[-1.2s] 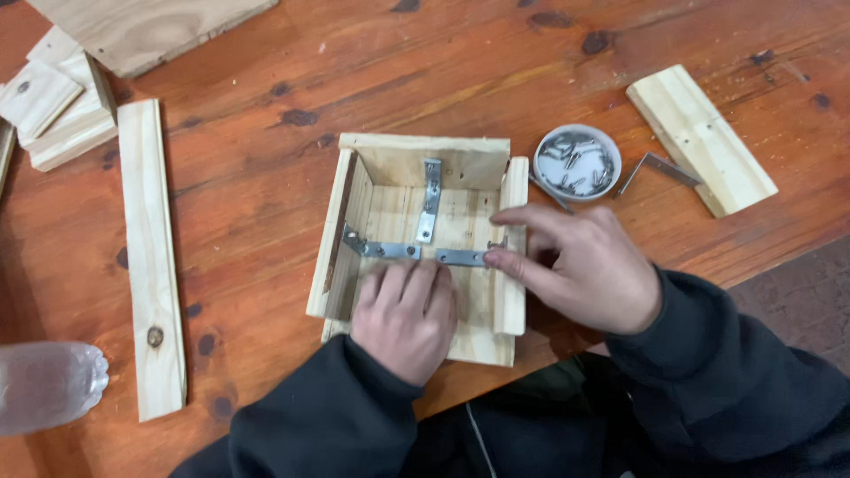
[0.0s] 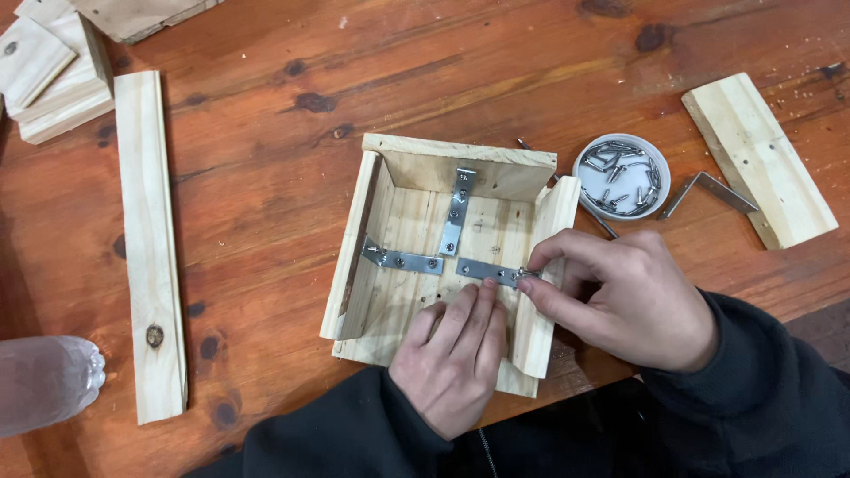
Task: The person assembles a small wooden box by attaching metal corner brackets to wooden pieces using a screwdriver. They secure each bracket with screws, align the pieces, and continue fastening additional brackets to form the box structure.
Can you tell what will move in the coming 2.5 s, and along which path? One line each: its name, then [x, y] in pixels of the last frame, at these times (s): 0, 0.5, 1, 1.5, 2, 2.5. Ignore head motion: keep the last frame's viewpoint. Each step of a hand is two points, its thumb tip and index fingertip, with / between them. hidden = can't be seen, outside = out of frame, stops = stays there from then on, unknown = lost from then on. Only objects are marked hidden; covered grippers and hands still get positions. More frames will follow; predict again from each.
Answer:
right hand: [525, 287]/[535, 275] [528, 272]/[541, 266] [636, 182]/[619, 166] [612, 209]/[588, 195] [619, 195]/[603, 181] [591, 235]/[573, 219]

